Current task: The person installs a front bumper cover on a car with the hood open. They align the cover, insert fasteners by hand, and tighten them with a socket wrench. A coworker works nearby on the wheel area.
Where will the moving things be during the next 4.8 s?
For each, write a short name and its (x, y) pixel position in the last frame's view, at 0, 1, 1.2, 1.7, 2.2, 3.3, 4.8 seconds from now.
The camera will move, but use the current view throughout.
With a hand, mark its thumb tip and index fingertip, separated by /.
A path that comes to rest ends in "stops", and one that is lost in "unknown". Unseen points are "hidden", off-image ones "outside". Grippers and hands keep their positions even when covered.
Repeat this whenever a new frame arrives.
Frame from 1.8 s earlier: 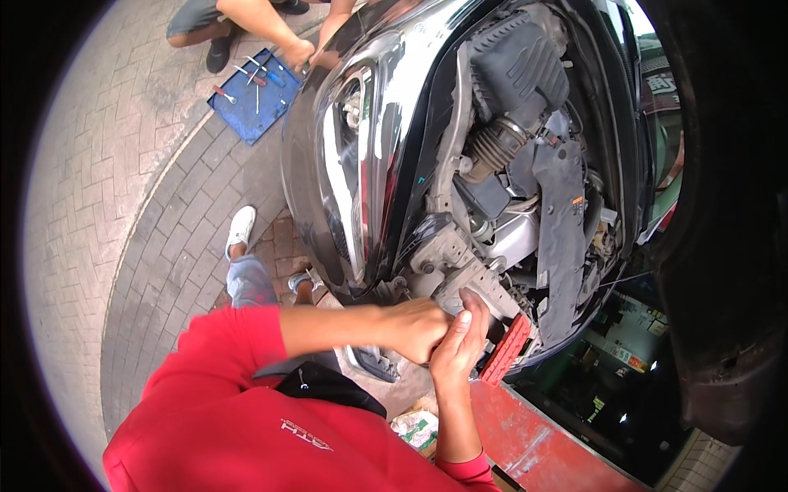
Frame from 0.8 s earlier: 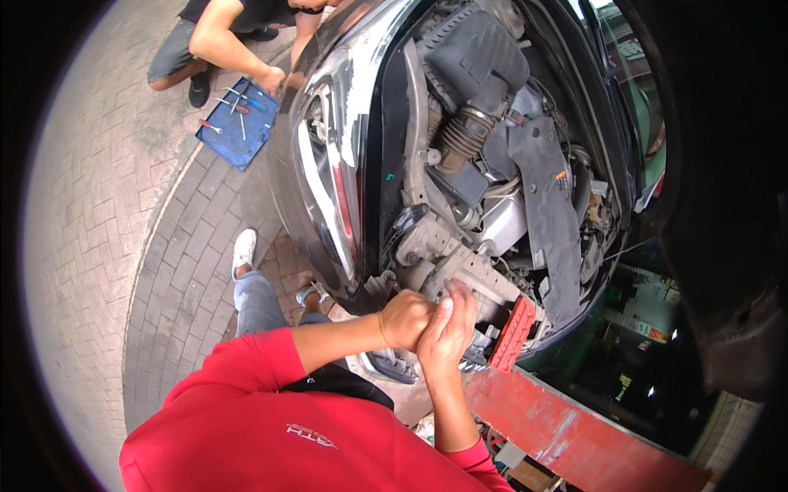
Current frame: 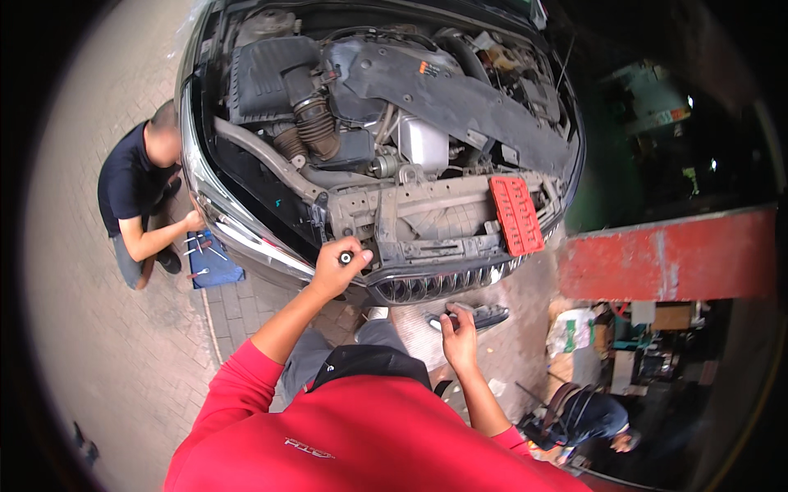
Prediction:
red socket bit tray: (517, 215) (517, 215) (517, 215) (517, 215) (504, 217) (433, 246) (413, 265)
black-handled socket driver: (346, 257) (305, 258) (451, 294) (557, 272) (591, 223) (554, 238) (489, 242)
left hand: (370, 255)/(358, 260) (350, 262)/(349, 256) (438, 292)/(443, 284) (505, 277)/(506, 268) (482, 225)/(471, 222) (401, 283)/(389, 272) (390, 292)/(382, 279)
right hand: (443, 317)/(448, 306) (485, 291)/(484, 281) (489, 296)/(490, 277) (551, 272)/(553, 268) (584, 219)/(587, 220) (546, 239)/(551, 230) (486, 245)/(492, 244)

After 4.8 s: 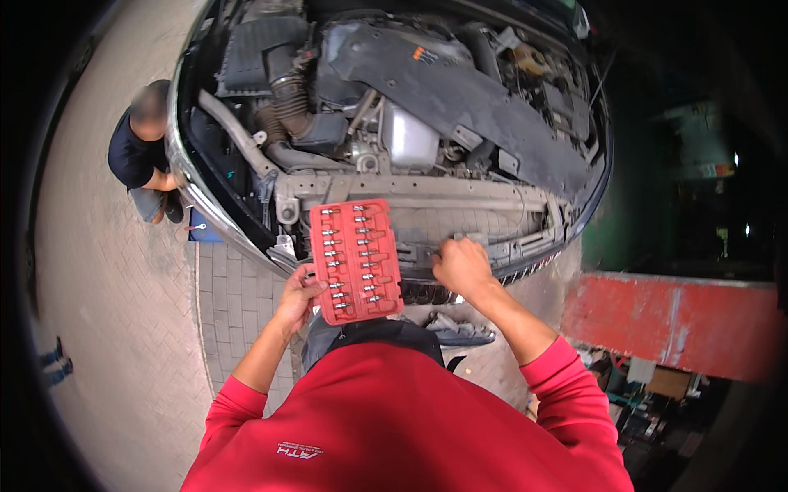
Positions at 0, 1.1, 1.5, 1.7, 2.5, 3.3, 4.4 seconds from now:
red socket bit tray: (356, 261) (384, 289) (313, 257) (243, 199) (253, 64) (245, 57) (245, 57)
black-handled socket driver: (437, 255) (364, 285) (230, 62) stops
dark gray plastic radiator cover: (468, 105) (468, 105) (468, 105) (468, 105) (468, 105) (468, 105) (450, 177)
left hand: (325, 283)/(322, 268) (354, 319)/(349, 300) (278, 285)/(275, 267) (216, 229)/(215, 215) (227, 73)/(237, 65) (235, 50)/(237, 33) (292, 149)/(291, 136)
right hand: (437, 258)/(448, 258) (377, 325)/(389, 308) (435, 344)/(444, 332) (425, 344)/(431, 333) (361, 301)/(365, 291) (357, 293)/(362, 285) (439, 308)/(445, 299)

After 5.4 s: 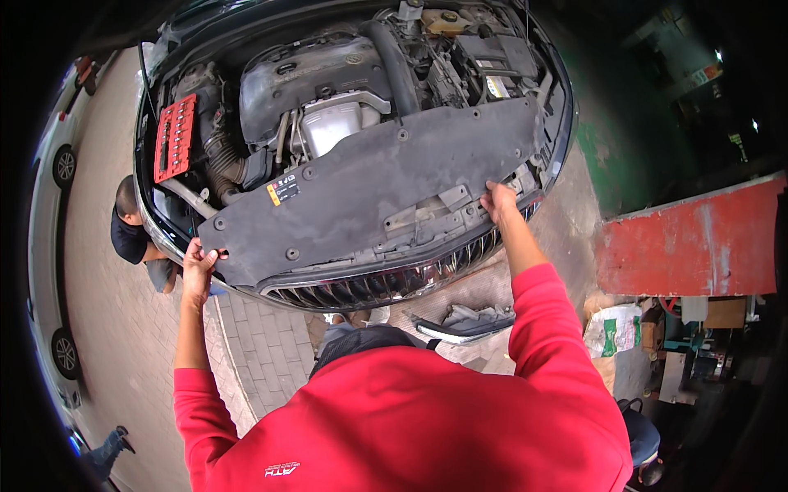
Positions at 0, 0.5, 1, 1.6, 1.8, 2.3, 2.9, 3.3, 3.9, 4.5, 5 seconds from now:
dark gray plastic radiator cover: (382, 187) (389, 195) (392, 194) (384, 198) (384, 196) (385, 197) (385, 202) stops
left hand: (215, 251)/(209, 243) (225, 251)/(221, 243) (232, 242)/(229, 234) (222, 246)/(221, 238) (224, 246)/(220, 238) (227, 256)/(216, 233) (230, 257)/(219, 231) (225, 255)/(216, 228) (226, 262)/(215, 234) stops
right hand: (486, 182)/(486, 185) (492, 204)/(493, 207) (493, 205)/(493, 211) (487, 206)/(485, 213) (485, 207)/(486, 218) (483, 210)/(500, 209) (476, 216)/(502, 203) (496, 209)/(514, 195) (475, 220)/(502, 195) (467, 225)/(498, 199) (471, 225)/(498, 199)

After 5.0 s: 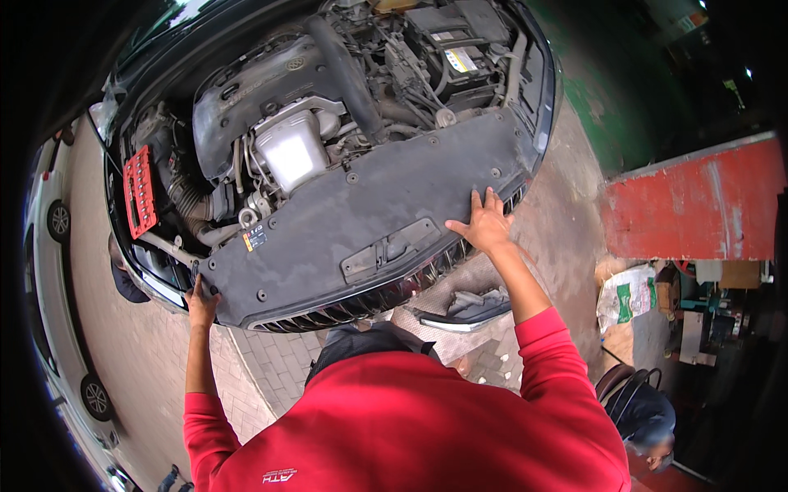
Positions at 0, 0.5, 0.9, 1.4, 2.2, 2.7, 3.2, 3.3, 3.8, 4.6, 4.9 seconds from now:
dark gray plastic radiator cover: (357, 213) (362, 209) (360, 207) (362, 210) (377, 192) (396, 186) (420, 187) (423, 188) (423, 186) (365, 202) (351, 188)
left hand: (214, 298)/(196, 271) (231, 291)/(214, 263) (332, 273)/(335, 241) (336, 275)/(337, 239) (397, 254)/(417, 234) (410, 245)/(436, 224) (398, 231)/(419, 215) (396, 231)/(415, 215) (396, 231)/(413, 216) (292, 216)/(281, 194) (279, 203)/(267, 181)
right hand: (448, 225)/(478, 190) (451, 213)/(477, 176) (474, 197)/(498, 172) (475, 197)/(498, 173) (461, 213)/(489, 175) (474, 195)/(496, 169) (484, 203)/(503, 190) (479, 209)/(500, 196) (463, 222)/(485, 212) (445, 216)/(459, 218) (456, 200)/(473, 202)

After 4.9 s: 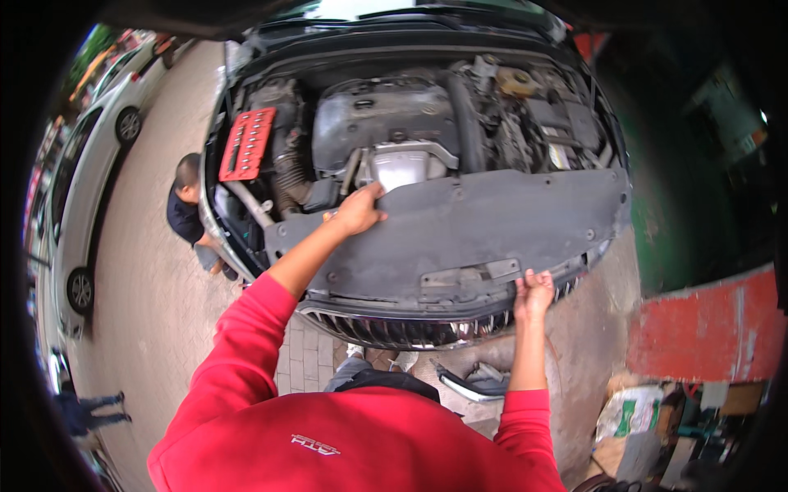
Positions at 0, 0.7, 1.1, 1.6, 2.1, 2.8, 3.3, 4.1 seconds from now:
black-handled socket driver: (236, 150) (236, 150) (289, 169) (402, 215) (540, 279) (554, 282) (554, 281) (538, 272)
dark gray plastic radiator cover: (449, 230) (438, 232) (428, 219) stops
left hand: (384, 218)/(380, 194) (251, 159)/(246, 159) (247, 164)/(245, 166) (383, 244)/(385, 238) (367, 304)/(370, 294) (352, 300)/(354, 294) (352, 300)/(354, 294) (357, 295)/(359, 291)
right hand: (526, 271)/(539, 277) (524, 261)/(526, 259) (504, 311)/(509, 304) (399, 261)/(406, 256) (535, 299)/(543, 291) (548, 282)/(554, 273) (550, 280)/(555, 274) (544, 272)/(549, 262)

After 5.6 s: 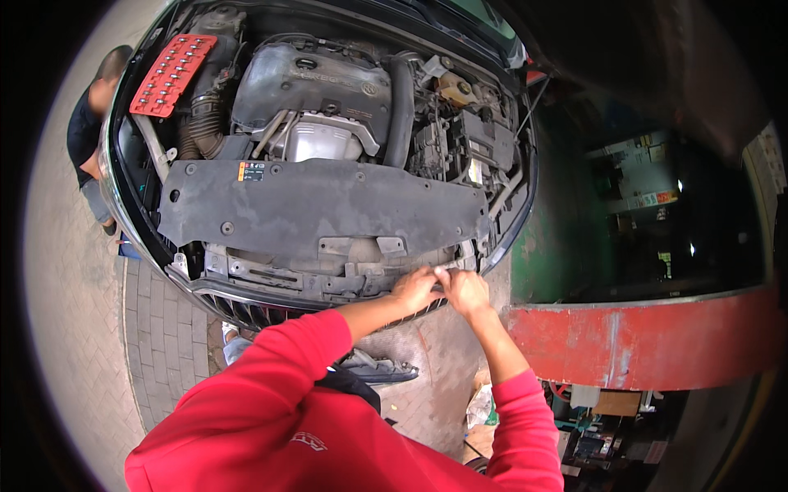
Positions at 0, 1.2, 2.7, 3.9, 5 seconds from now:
black-handled socket driver: (440, 285) (451, 272) (459, 277) (452, 271) (453, 273)
left hand: (439, 294)/(437, 277) (443, 283)/(438, 279) (344, 298)/(349, 292) (299, 304)/(303, 297) (278, 310)/(283, 302)
right hand: (441, 272)/(454, 277) (458, 274)/(463, 275) (453, 278)/(457, 282) (450, 277)/(451, 266) (453, 265)/(453, 281)

